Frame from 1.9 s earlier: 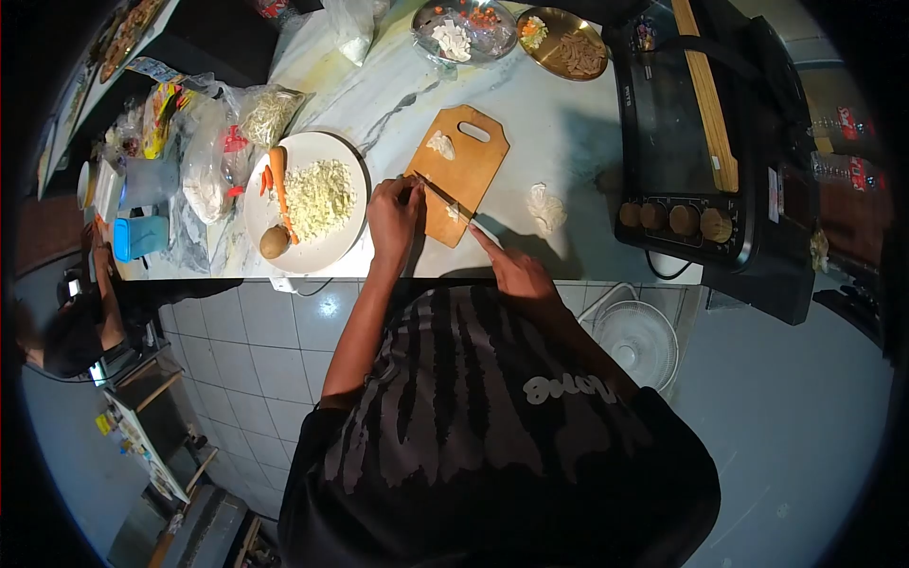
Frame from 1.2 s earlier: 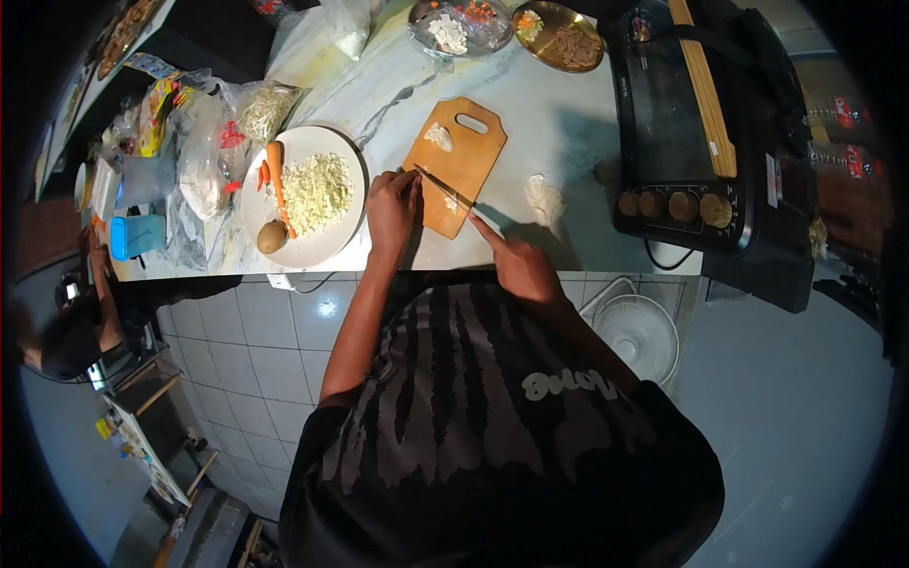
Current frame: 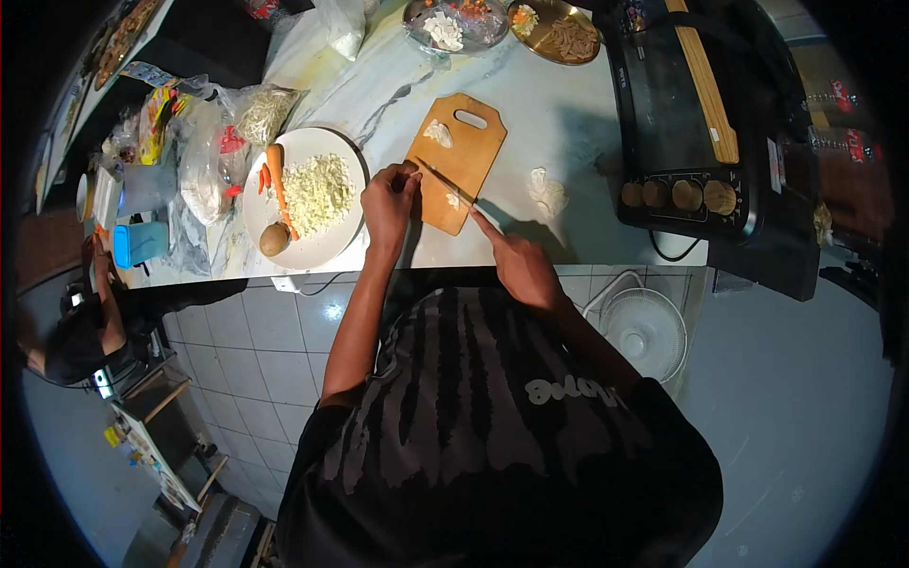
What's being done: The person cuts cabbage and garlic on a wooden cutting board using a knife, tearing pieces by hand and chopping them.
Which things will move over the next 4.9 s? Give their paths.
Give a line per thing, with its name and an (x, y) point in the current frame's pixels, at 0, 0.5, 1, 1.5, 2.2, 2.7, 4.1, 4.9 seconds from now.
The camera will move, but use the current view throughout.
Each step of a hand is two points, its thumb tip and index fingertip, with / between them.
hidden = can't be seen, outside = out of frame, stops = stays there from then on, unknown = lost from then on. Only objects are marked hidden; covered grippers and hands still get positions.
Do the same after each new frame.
kitchen knife: (463, 196) (458, 203) (453, 200) (453, 205) (454, 195) (449, 205) (449, 203) (500, 206)
right hand: (496, 246)/(475, 204) (493, 253)/(475, 211) (496, 248)/(471, 208) (491, 255)/(473, 213) (495, 250)/(474, 209) (484, 256)/(467, 217) (487, 248)/(465, 209) (533, 235)/(519, 202)

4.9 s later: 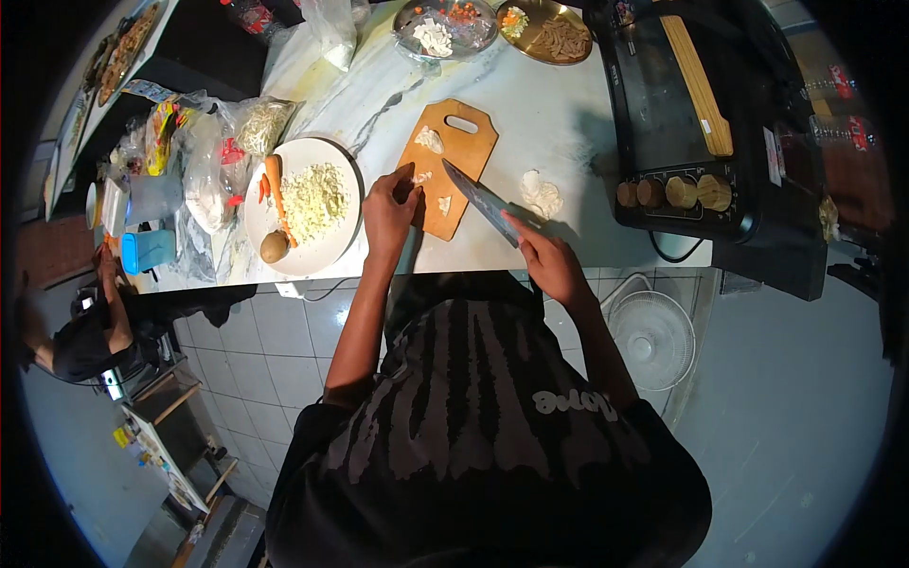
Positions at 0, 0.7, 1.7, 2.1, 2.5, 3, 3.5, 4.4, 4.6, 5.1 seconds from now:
kitchen knife: (490, 210) (447, 209) (428, 151) (505, 195) (470, 206) (449, 213) (449, 210) (449, 213) (446, 203) (448, 197)
garlic clove: (445, 204) (445, 204) (445, 204) (441, 200) (438, 196) (435, 194) (436, 196) (435, 194) stops
left hand: (415, 184)/(409, 166) (390, 185)/(391, 170) (405, 197)/(390, 183) (439, 193)/(434, 184) (435, 203)/(435, 186) (431, 219)/(437, 194) stops
right hand: (524, 239)/(508, 205) (484, 228)/(458, 199) (465, 182)/(447, 148) (522, 233)/(518, 194) (495, 251)/(490, 216) (468, 267)/(465, 234) (468, 270)/(463, 234) (469, 278)/(467, 235) (464, 263)/(463, 222) (463, 256)/(473, 218)

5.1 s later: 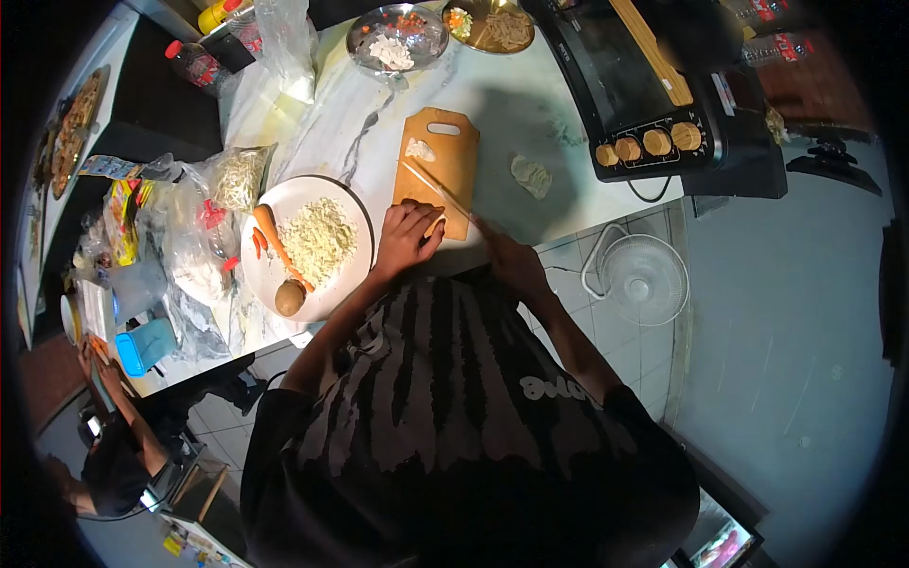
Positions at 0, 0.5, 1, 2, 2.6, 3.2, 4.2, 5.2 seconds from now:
kitchen knife: (450, 200) (436, 150) (454, 146) (423, 164) (317, 207) (328, 220) (478, 120) (456, 147)
left hand: (439, 221)/(442, 203) (434, 190)/(436, 178) (443, 180)/(441, 164) (296, 247)/(294, 233) (308, 260)/(302, 244) (317, 263)/(314, 246) (415, 183)/(420, 169) (434, 190)/(420, 188)
right hand: (480, 251)/(479, 213) (448, 192)/(456, 182) (476, 191)/(482, 185) (433, 203)/(438, 196) (345, 232)/(345, 239) (348, 253)/(356, 246) (457, 164)/(468, 158) (462, 178)/(476, 168)

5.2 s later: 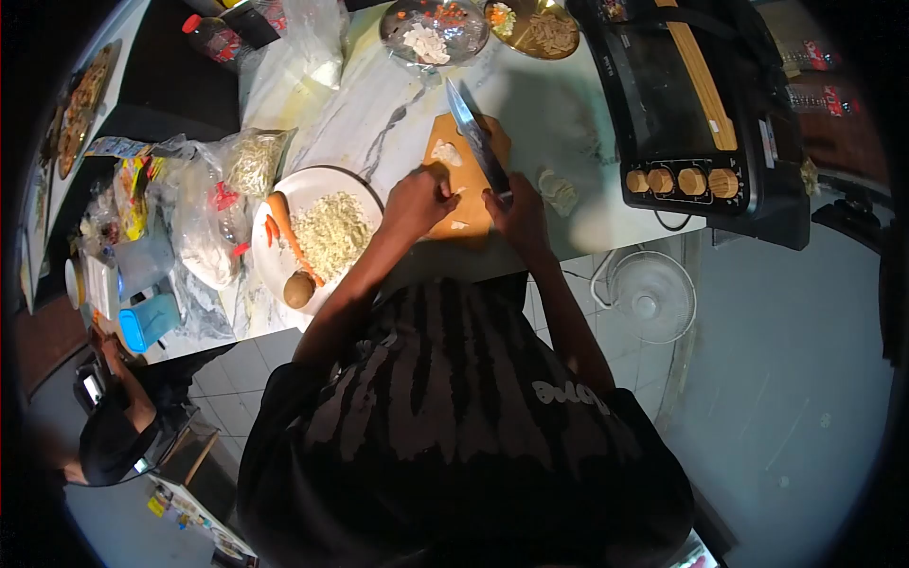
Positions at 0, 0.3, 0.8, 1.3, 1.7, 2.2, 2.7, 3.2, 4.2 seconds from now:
kitchen knife: (486, 155) (508, 208) (502, 225) (491, 238) (487, 231) (489, 226) (480, 235) stops
right hand: (488, 188)/(503, 179) (531, 247)/(532, 223) (528, 283)/(521, 239) (516, 291)/(511, 250) (511, 283)/(508, 241) (510, 291)/(503, 242) (498, 294)/(496, 247) (500, 298)/(500, 248) (507, 288)/(500, 243)

